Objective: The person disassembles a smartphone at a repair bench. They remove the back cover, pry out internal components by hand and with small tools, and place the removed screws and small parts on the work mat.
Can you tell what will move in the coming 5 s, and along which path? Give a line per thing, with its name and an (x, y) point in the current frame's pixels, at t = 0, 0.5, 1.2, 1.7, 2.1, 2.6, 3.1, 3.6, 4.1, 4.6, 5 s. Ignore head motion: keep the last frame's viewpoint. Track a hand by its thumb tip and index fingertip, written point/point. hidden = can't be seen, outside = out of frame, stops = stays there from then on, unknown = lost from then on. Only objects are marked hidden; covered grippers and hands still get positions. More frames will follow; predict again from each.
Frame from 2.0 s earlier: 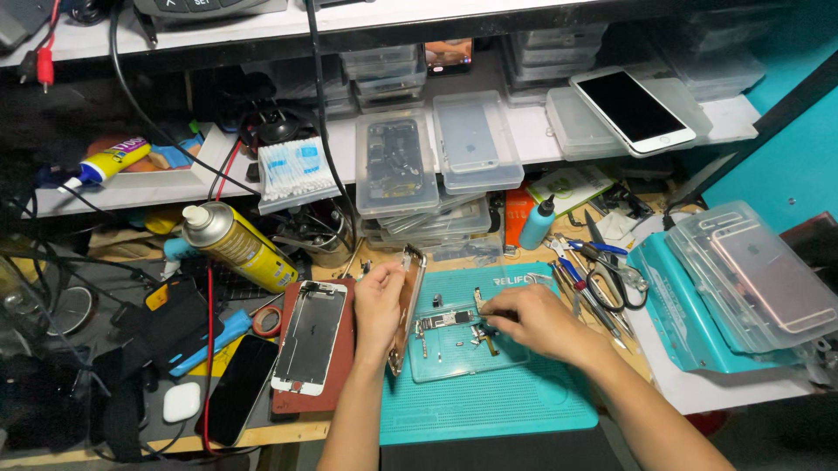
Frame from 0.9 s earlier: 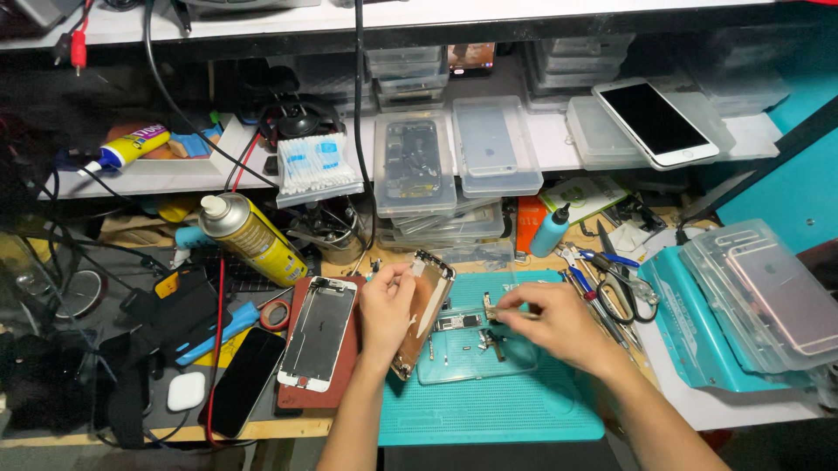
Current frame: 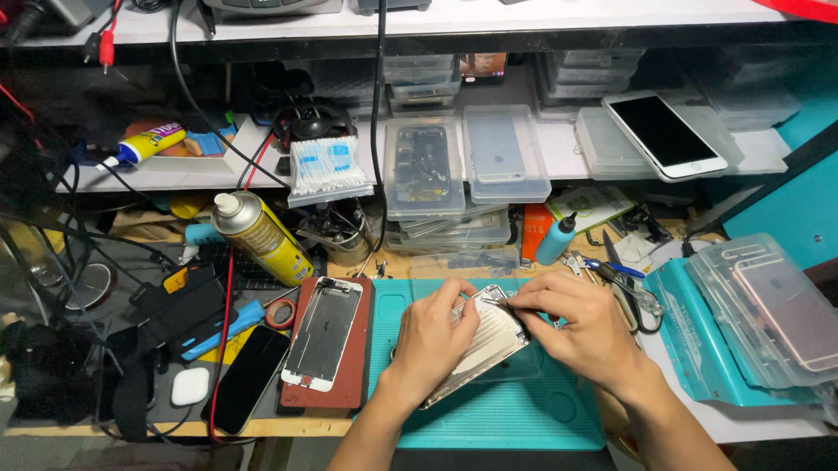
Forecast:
rose-gold phone rear housing: (478, 344) (486, 332) (523, 357) (519, 353) (516, 351) (516, 351) (516, 351) (493, 346) (501, 330) (504, 317) (504, 316)
thin precision screwdriver: (534, 309) (541, 304) (573, 327) (569, 325) (566, 323) (566, 323) (566, 323) (551, 317) (524, 312) (518, 305) (519, 304)
left hand: (474, 300)/(468, 292) (483, 288)/(478, 279) (519, 313)/(513, 302) (515, 310)/(508, 299) (513, 308)/(506, 298) (512, 309)/(506, 298) (511, 308)/(506, 298) (483, 300)/(480, 292) (477, 290)/(474, 269) (476, 284)/(470, 260) (477, 283)/(472, 260)
right hand: (524, 315)/(516, 301) (535, 308)/(526, 295) (573, 332)/(566, 316) (568, 330)/(560, 316) (564, 328)/(556, 315) (564, 328)/(556, 314) (562, 327)/(555, 314) (542, 320)/(538, 305) (515, 313)/(514, 295) (508, 305)/(507, 291) (508, 303)/(507, 287)

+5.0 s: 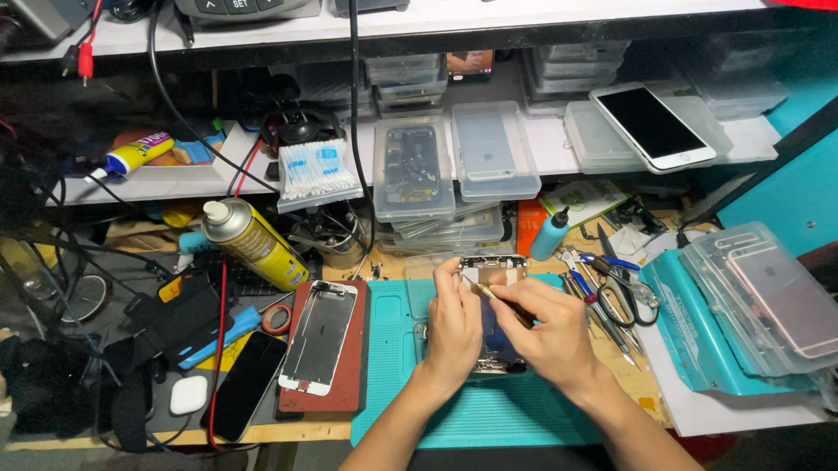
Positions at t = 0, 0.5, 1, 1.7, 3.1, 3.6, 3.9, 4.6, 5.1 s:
rose-gold phone rear housing: (495, 317) (495, 317) (496, 316) (493, 320) (545, 435) (508, 373) (501, 354) stops
thin precision screwdriver: (508, 304) (508, 304) (511, 305) (528, 309) (608, 443) (554, 364) (542, 346) stops
left hand: (466, 283)/(460, 260) (467, 283)/(460, 259) (466, 285)/(461, 261) (471, 278)/(470, 253) (526, 381)/(528, 351) (492, 321)/(497, 296) (484, 305)/(490, 284) stops
right hand: (497, 303)/(496, 287) (497, 302)/(497, 289) (499, 305)/(500, 289) (519, 313)/(516, 296) (593, 444)/(591, 425) (547, 368)/(541, 348) (538, 352)/(532, 334) stops

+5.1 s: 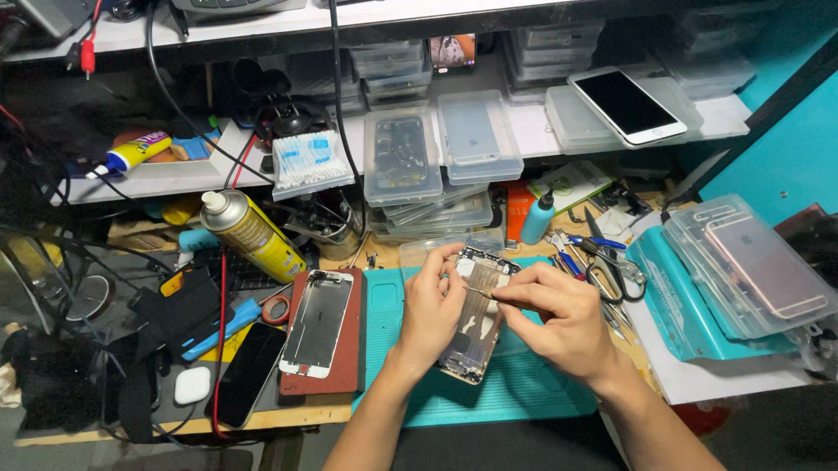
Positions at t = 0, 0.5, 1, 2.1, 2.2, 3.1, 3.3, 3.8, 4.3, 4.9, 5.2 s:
rose-gold phone rear housing: (474, 315) (472, 322) (473, 316) (474, 313) (474, 313) (475, 295) (478, 295) (479, 295) (473, 290) (467, 286) (466, 286)
thin precision screwdriver: (511, 301) (522, 285) (508, 280) (501, 278) (501, 278) (504, 262) (507, 262) (507, 266) (499, 260) (491, 255) (488, 256)
left hand: (458, 269)/(462, 247) (458, 272)/(464, 251) (461, 264)/(465, 246) (461, 263)/(466, 245) (460, 263)/(465, 244) (465, 249)/(467, 230) (466, 250)/(468, 231) (468, 249)/(466, 232) (462, 248)/(459, 230) (457, 246)/(455, 226) (453, 244)/(452, 225)
right hand: (506, 306)/(499, 288) (508, 289)/(506, 273) (498, 284)/(496, 266) (491, 278)/(490, 262) (491, 277)/(490, 263) (494, 264)/(493, 247) (495, 261)/(494, 246) (492, 263)/(495, 249) (485, 258)/(489, 241) (480, 258)/(479, 240) (480, 259)/(477, 243)

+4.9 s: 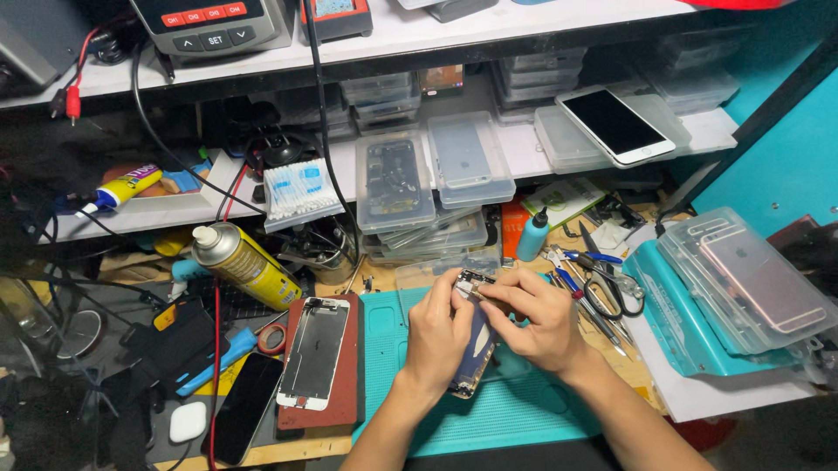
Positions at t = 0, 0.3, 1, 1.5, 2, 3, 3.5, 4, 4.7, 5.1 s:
rose-gold phone rear housing: (475, 334) (475, 334) (475, 324) (483, 323) (489, 329) (483, 337) (463, 340) (492, 379) (525, 417) (526, 425)
thin precision screwdriver: (499, 302) (496, 303) (500, 295) (507, 293) (517, 300) (511, 300) (539, 286) (547, 319) (557, 358) (563, 359)
left hand: (462, 292)/(459, 270) (458, 290)/(456, 269) (459, 282)/(458, 263) (471, 279)/(472, 256) (474, 289)/(476, 260) (469, 291)/(475, 266) (444, 293)/(452, 275) (475, 336)/(477, 312) (524, 377)/(503, 382) (525, 387)/(503, 397)
right hand: (488, 306)/(485, 288) (487, 306)/(483, 289) (485, 291)/(489, 280) (496, 301)/(503, 276) (498, 299)/(504, 285) (496, 301)/(502, 290) (519, 287)/(522, 273) (523, 324)/(514, 315) (539, 374)/(537, 362) (541, 371)/(544, 365)

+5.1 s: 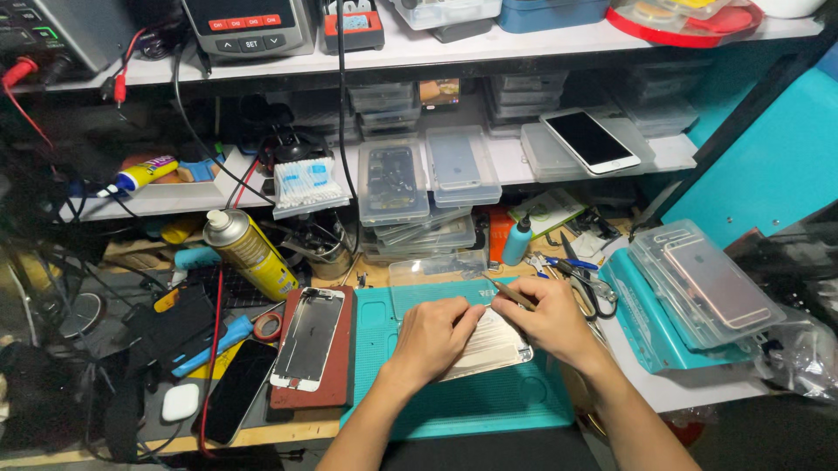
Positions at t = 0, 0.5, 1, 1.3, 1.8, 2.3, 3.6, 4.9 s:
rose-gold phone rear housing: (482, 343) (468, 336) (458, 325) (450, 314) (434, 295) (425, 271) (464, 270) (420, 271)
thin precision screwdriver: (513, 294) (522, 298) (534, 295) (525, 285) (508, 269) (490, 238) (511, 234) (497, 289)
left hand: (481, 309)/(465, 322) (458, 305)/(455, 314) (448, 291)/(455, 300) (439, 282)/(449, 289) (431, 265)/(440, 276) (423, 243)/(433, 252) (446, 241)/(455, 232) (404, 245)/(406, 237)
right hand: (495, 303)/(499, 302) (506, 302)/(501, 299) (517, 295)/(510, 296) (514, 280)/(505, 287) (503, 259)/(494, 263) (483, 231)/(474, 240) (493, 235)/(493, 228) (491, 295)/(490, 290)

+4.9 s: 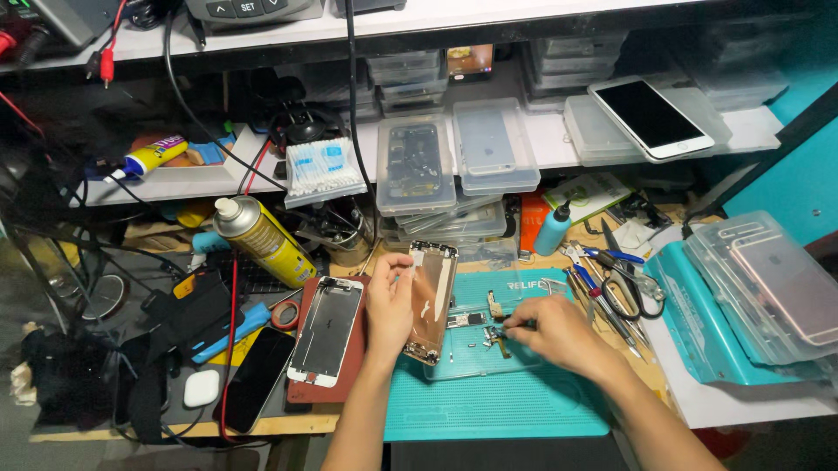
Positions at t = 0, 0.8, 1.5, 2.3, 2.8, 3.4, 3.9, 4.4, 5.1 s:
rose-gold phone rear housing: (427, 302) (411, 304) (427, 310) (428, 312) (434, 313) (436, 314) (444, 311) (440, 311) (463, 325)
thin precision screwdriver: (519, 326) (508, 318) (518, 315) (523, 310) (523, 313) (543, 314) (538, 318) (528, 332) (552, 317)
small black phone module with flex tab: (498, 311) (498, 311) (498, 311) (512, 313) (488, 313) (474, 318) (474, 318) (474, 318) hidden
left hand: (408, 271)/(410, 262) (389, 278)/(395, 264) (408, 280)/(413, 270) (409, 282)/(414, 272) (415, 282)/(420, 272) (418, 284)/(423, 275) (425, 282)/(430, 271) (421, 284)/(427, 273) (453, 300)/(457, 289)
right hand: (511, 334)/(510, 325) (497, 322)/(498, 315) (510, 319)/(512, 314) (516, 312)/(516, 307) (517, 318)/(519, 312) (539, 319)/(540, 313) (531, 323)/(533, 315) (521, 337)/(522, 331) (536, 324)/(528, 316)

